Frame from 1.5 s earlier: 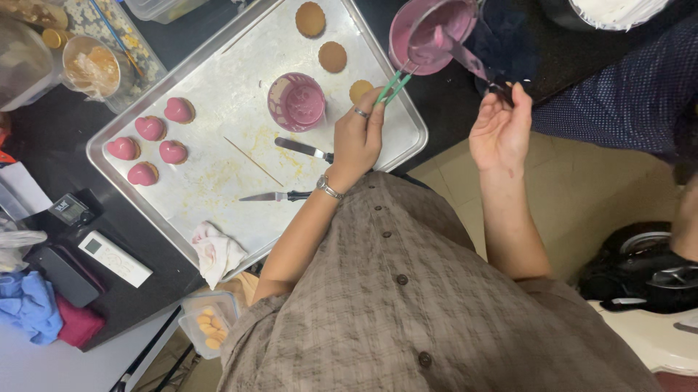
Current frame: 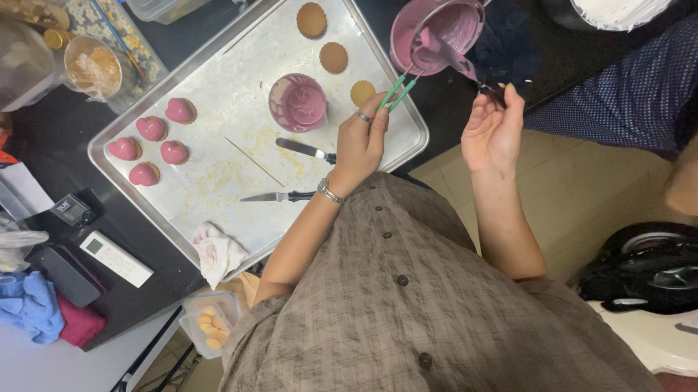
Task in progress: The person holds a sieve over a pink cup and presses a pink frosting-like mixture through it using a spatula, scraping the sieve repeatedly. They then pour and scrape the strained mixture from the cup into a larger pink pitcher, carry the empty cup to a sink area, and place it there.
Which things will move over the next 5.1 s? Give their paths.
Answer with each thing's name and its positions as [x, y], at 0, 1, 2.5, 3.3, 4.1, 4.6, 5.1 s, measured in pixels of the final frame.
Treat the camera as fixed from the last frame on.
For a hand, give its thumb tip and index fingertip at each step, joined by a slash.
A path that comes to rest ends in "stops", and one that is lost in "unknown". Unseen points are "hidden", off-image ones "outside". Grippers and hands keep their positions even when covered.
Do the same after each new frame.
small sieve with green handle: [440, 39] [424, 33] [395, 35] [425, 53] [439, 60] [438, 58] [436, 54]
large black-handled spatula: [476, 78] [494, 82] [524, 84] [502, 95] [526, 61] [522, 55] [528, 58]
left hand: [384, 110]/[391, 93] [378, 103]/[384, 87] [373, 96]/[410, 98] [381, 108]/[416, 107] [400, 118]/[429, 113] [402, 122]/[425, 112] [402, 120]/[423, 109]
right hand: [517, 86]/[505, 86] [548, 94]/[536, 88] [559, 125]/[565, 111] [523, 132]/[530, 120] [591, 90]/[580, 78] [579, 77]/[565, 73] [581, 85]/[570, 78]

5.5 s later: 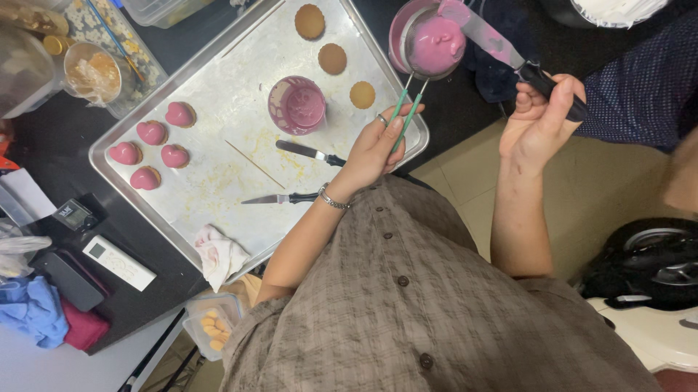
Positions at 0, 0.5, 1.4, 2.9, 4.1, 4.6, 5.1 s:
small sieve with green handle: [430, 53] [425, 47] [441, 61] [441, 54] [434, 48] [442, 53] [436, 50]
large black-handled spatula: [515, 62] [493, 81] [526, 69] [525, 74] [510, 77] [523, 67] [498, 92]
right hand: [571, 86]/[560, 80] [549, 99]/[539, 92] [589, 90]/[576, 81] [579, 110]/[578, 96] [564, 110]/[557, 99] [574, 106]/[570, 92] [548, 122]/[549, 108]

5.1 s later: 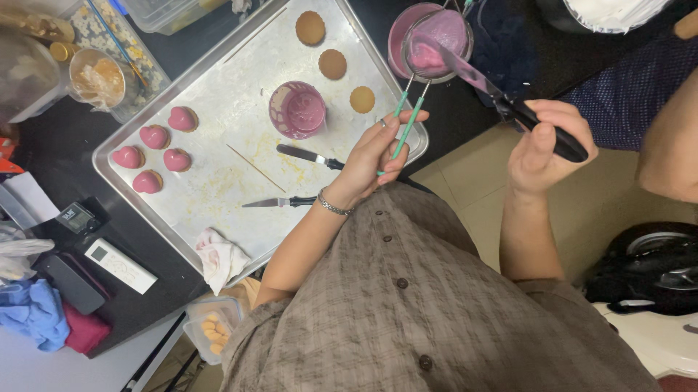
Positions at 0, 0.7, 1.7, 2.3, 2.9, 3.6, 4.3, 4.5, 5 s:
small sieve with green handle: [434, 56] [434, 57] [414, 50] [419, 33] [432, 32] [422, 27] [428, 15] [433, 15] [447, 25]
large black-handled spatula: [496, 96] [477, 98] [493, 117] [536, 24] [535, 35] [540, 38] [535, 47] stops
left hand: [392, 118]/[426, 115] [384, 117]/[421, 118] [363, 110]/[402, 109] [365, 68]/[379, 97] [368, 43]/[336, 81] [365, 41]/[332, 72] [368, 38]/[350, 50] [374, 52]/[367, 45] [393, 62]/[380, 50]
right hand: [545, 126]/[546, 112] [491, 143]/[506, 129] [518, 156]/[528, 149] [602, 45]/[601, 22] [594, 47]/[594, 29] [595, 50]/[596, 33] [585, 58]/[591, 39] [589, 62]/[599, 49] [572, 52]/[581, 43]

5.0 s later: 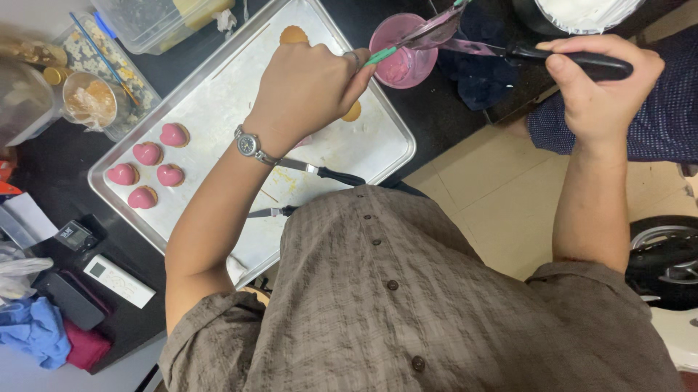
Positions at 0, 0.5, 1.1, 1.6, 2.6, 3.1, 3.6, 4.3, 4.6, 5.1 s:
small sieve with green handle: [423, 34] [424, 24] [425, 32] [406, 10] [280, 51] [235, 118] [270, 135] [292, 128] [288, 130] [278, 128]
large black-handled spatula: [515, 52] [503, 56] [505, 50] [495, 58] [408, 68] [415, 81] [439, 79] [438, 77] [445, 75] [457, 78]
left hand: [372, 72]/[361, 60] [369, 61]/[360, 56] [372, 67]/[365, 56] [358, 50]/[348, 48] [255, 121]/[259, 103] [234, 171]/[225, 158] [268, 189]/[249, 174] [286, 179]/[267, 164] [285, 184]/[258, 164] [382, 195]/[381, 184]
right hand: [547, 54]/[556, 44] [539, 58]/[547, 49] [544, 48]/[549, 39] [528, 60]/[533, 54] [407, 82]/[406, 70] [413, 104]/[417, 89] [448, 97]/[455, 78] [448, 95]/[456, 81] [461, 87]/[470, 78] [479, 97]/[491, 90]

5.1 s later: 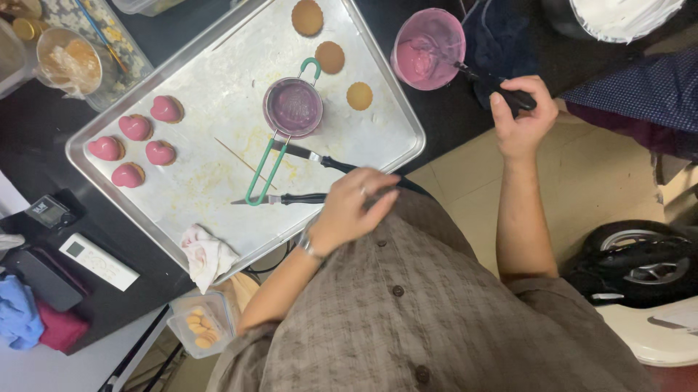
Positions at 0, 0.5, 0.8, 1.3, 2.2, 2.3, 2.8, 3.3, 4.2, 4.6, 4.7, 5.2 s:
large black-handled spatula: [472, 73] [463, 111] [475, 119] [505, 131] [508, 125] [515, 128] [519, 137] [482, 144] [531, 161] [566, 129] [561, 126] [550, 123]
pink plastic cup: [428, 49] [425, 49] [430, 46] [438, 48] [440, 66] [439, 67] [429, 65] [441, 76] [424, 58] [434, 69] [441, 74] [443, 73]
left hand: [387, 189]/[387, 178] [413, 81]/[417, 91] [408, 65]/[411, 77] [411, 60]/[408, 77] [398, 74]/[400, 87] [396, 74]/[398, 85] [391, 77]/[392, 86] [394, 81]/[391, 96] [375, 67]/[373, 84] [392, 75]/[387, 94] [401, 78]/[397, 96] [425, 83]/[418, 97]
right hand: [493, 95]/[506, 89] [477, 139]/[487, 134] [486, 147]/[498, 143] [531, 155]/[538, 149] [553, 143]/[549, 144] [561, 144]/[556, 147] [562, 167]/[560, 157] [506, 173]/[509, 167] [573, 192]/[568, 183] [632, 168]/[590, 152] [624, 165]/[584, 149] [596, 165]/[571, 146]

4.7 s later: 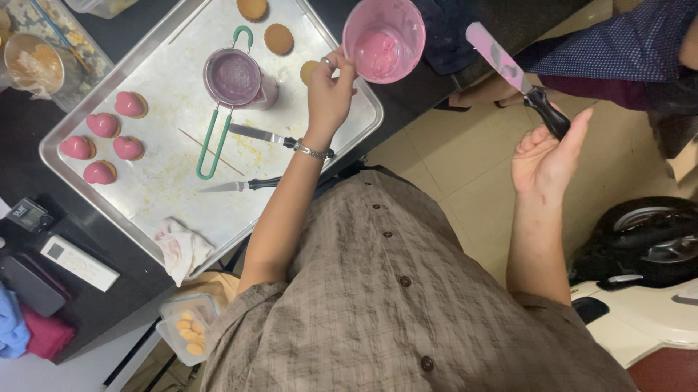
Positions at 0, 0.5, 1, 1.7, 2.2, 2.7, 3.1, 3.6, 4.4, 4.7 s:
small sieve with green handle: [231, 86] [231, 86] [231, 86] [177, 66] [202, 67] [195, 66] stops
large black-handled spatula: [525, 88] [512, 87] [481, 75] [442, 71] [449, 63] [449, 63] [458, 61] [474, 25] [483, 16] [480, 24]
plastic pitcher with pink glaze: [246, 83] [246, 83] [246, 83] [246, 83] [246, 83] [247, 82] [277, 97] [293, 106] [178, 98] [172, 106]
left hand: [352, 55]/[353, 74] [378, 58]/[377, 76] [276, 130]/[248, 100] [208, 123]/[184, 110] [229, 108]/[209, 98] [288, 119]/[237, 76] [320, 123]/[278, 79] [331, 118]/[295, 66] [325, 134]/[245, 73] [329, 141]/[247, 78]
right hand: [593, 118]/[551, 108] [565, 122]/[537, 107] [534, 100]/[508, 92] [494, 88]/[469, 86] [499, 83]/[479, 82] [500, 82]/[480, 81] [508, 81]/[489, 75] [530, 48]/[506, 41] [538, 44]/[512, 39] [534, 50]/[509, 45]

